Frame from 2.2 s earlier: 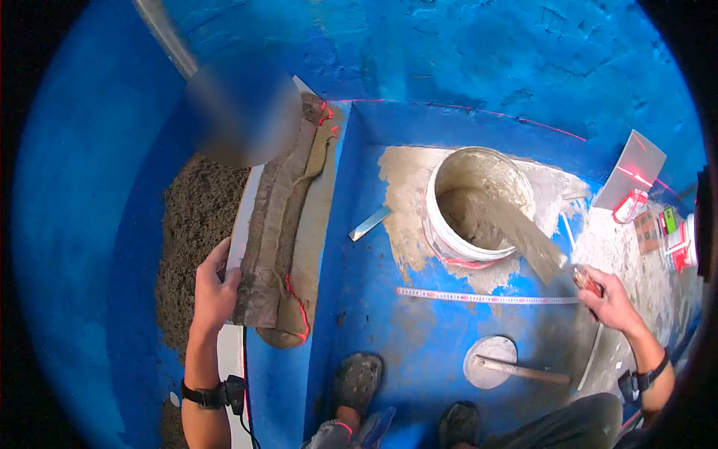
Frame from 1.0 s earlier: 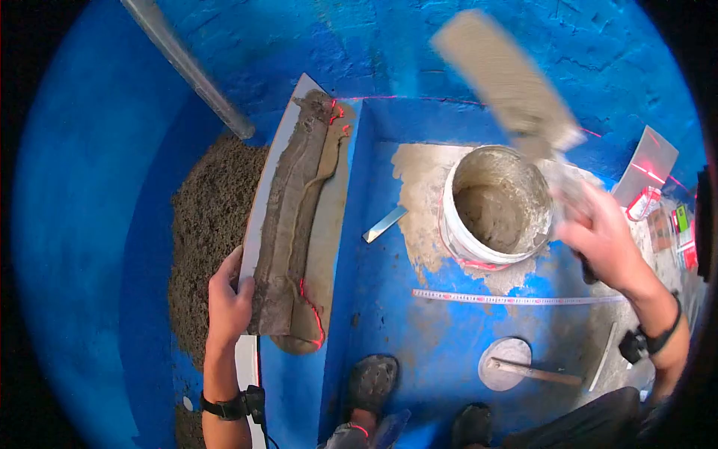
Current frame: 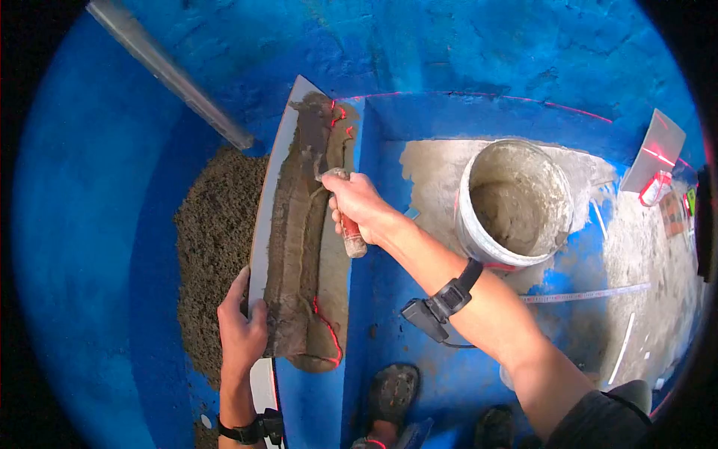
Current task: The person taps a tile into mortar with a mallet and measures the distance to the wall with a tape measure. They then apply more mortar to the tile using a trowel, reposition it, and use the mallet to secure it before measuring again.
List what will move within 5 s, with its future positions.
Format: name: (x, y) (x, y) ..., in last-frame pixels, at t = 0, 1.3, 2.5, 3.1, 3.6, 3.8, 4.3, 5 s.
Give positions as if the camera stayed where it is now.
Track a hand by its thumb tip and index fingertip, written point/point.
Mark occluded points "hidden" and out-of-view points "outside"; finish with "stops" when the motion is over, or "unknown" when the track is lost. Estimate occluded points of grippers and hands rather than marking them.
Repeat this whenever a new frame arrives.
long rectangular tile: (289, 217) (292, 218) (291, 217) (283, 225) (282, 229) stops
trowel with red handle: (325, 177) (321, 197) (341, 177) (387, 160) (379, 149) (379, 150) (377, 141) (377, 150)
right hand: (325, 175)/(330, 189) (318, 201)/(328, 216) (338, 172)/(344, 186) (421, 152)/(428, 143) (413, 140)/(420, 133) (408, 139)/(413, 133) (406, 130)/(411, 123) (406, 140)/(413, 133)

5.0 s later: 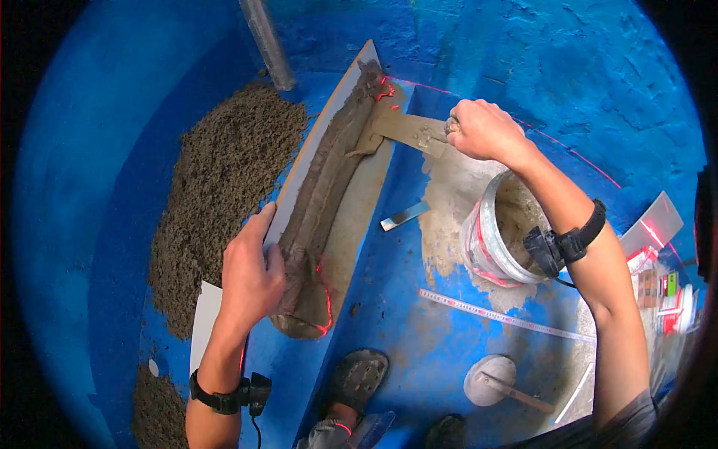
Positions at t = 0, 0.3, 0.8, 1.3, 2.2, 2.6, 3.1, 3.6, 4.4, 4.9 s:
long rectangular tile: (319, 174) (319, 174) (320, 174) (319, 175) (318, 176) (316, 181) (315, 188) stops
trowel with red handle: (431, 134) (430, 139) (437, 133) (433, 130) (415, 174) (413, 197) (398, 240) (397, 261) (404, 194) (403, 238)
right hand: (462, 134)/(467, 130) (462, 141)/(467, 137) (470, 136)/(474, 131) (469, 135)/(471, 131) (447, 164)/(457, 161) (465, 189)/(472, 181) (449, 232)/(454, 218) (444, 263)/(451, 243) (444, 182)/(450, 171) (438, 230)/(451, 220)

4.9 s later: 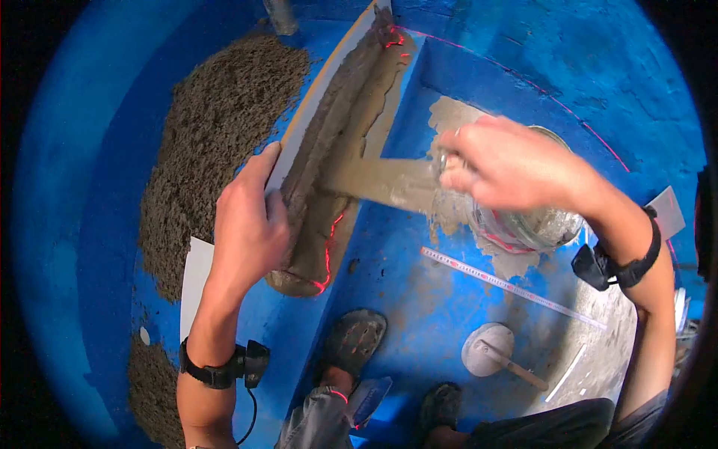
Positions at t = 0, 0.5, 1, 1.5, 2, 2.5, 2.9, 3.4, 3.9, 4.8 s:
trowel with red handle: (417, 183) (438, 120) (439, 98) (461, 97) (464, 98) (461, 98) (465, 104) (470, 102) (472, 107) (506, 109)
right hand: (457, 175)/(471, 167) (472, 121)/(470, 101) (470, 95)/(476, 87) (494, 98)/(495, 87) (502, 101)/(499, 85) (501, 105)/(500, 91) (500, 105)/(502, 94) (506, 109)/(509, 99) (510, 114)/(512, 103) (545, 118)/(550, 109)

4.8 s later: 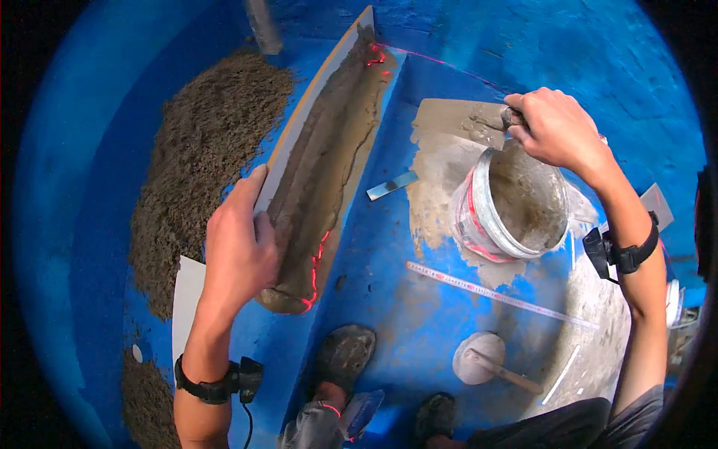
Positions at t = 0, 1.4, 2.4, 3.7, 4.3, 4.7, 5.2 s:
long rectangular tile: (303, 141) (369, 122) (369, 147) (363, 164) (365, 169) (353, 182) (344, 202)
trowel with red handle: (485, 122) (538, 232) (540, 239) stops
white measuring tape strip: (501, 297) (501, 297) (501, 297) (504, 311) (484, 322) (481, 316) (488, 310)
left hand: (260, 217)/(262, 170) (320, 245)/(328, 205) (384, 188)/(376, 135) (308, 259)/(334, 181) (296, 281)/(336, 191) (294, 262)/(330, 189) (295, 262)/(331, 190)
right hand: (522, 129)/(527, 120) (563, 244)/(564, 245) (575, 268)/(580, 255) (510, 311)/(510, 311) (492, 320)/(495, 322) (488, 319)/(490, 318) (490, 317)/(493, 316)

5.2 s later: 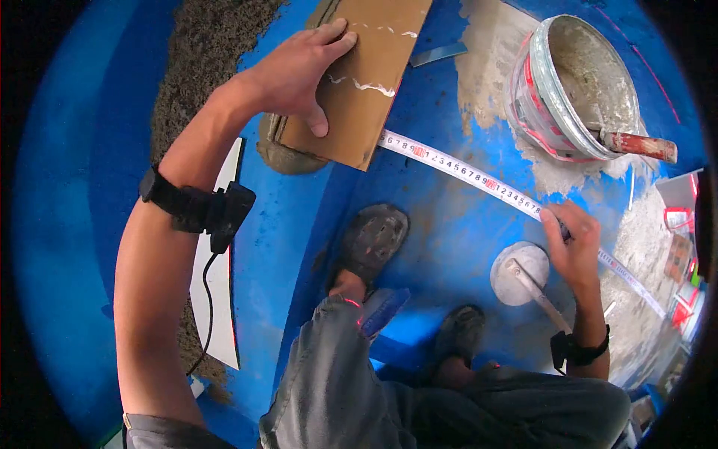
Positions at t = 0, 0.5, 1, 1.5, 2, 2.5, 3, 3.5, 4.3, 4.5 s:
long rectangular tile: (368, 45) (372, 44) (373, 24) outside outside outside stops
white measuring tape strip: (541, 212) (543, 212) (558, 216) hidden (597, 8) outside stops
left hand: (311, 116)/(351, 32) (310, 123)/(354, 30) (314, 129)/(357, 31) (340, 97)/(381, 10) (353, 37)/outside (352, 34)/outside (353, 34)/outside (353, 33)/outside stops

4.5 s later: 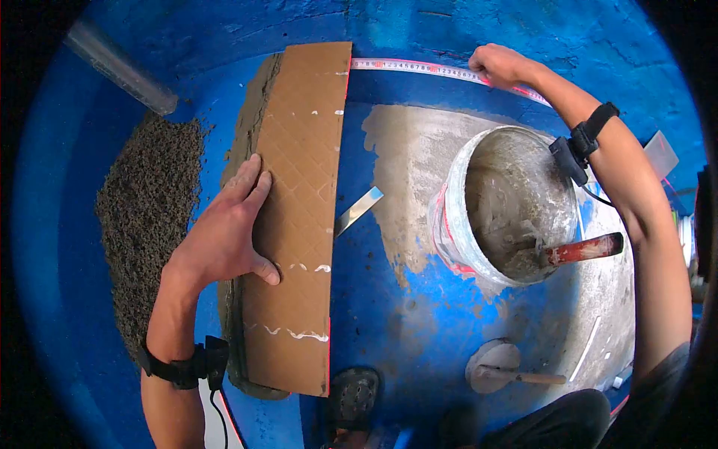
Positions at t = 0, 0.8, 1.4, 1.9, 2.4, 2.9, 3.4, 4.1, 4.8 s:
long rectangular tile: (298, 204) (299, 204) (295, 208) (291, 225) (289, 223) (289, 272) hidden hidden (286, 282)
white measuring tape strip: (486, 80) (486, 81) (482, 80) (584, 56) (521, 358) (483, 362) stops
left hand: (266, 281)/(261, 171) (267, 281)/(264, 171) (266, 271)/(262, 172) (266, 270)/(266, 168) (267, 270)/(268, 169) (278, 273)/(265, 169) unknown
right hand: (488, 78)/(486, 74) (488, 79)/(485, 75) (489, 78)/(490, 74) (648, 84)/(639, 66) (529, 359)/(530, 357) (490, 361)/(490, 360) stops

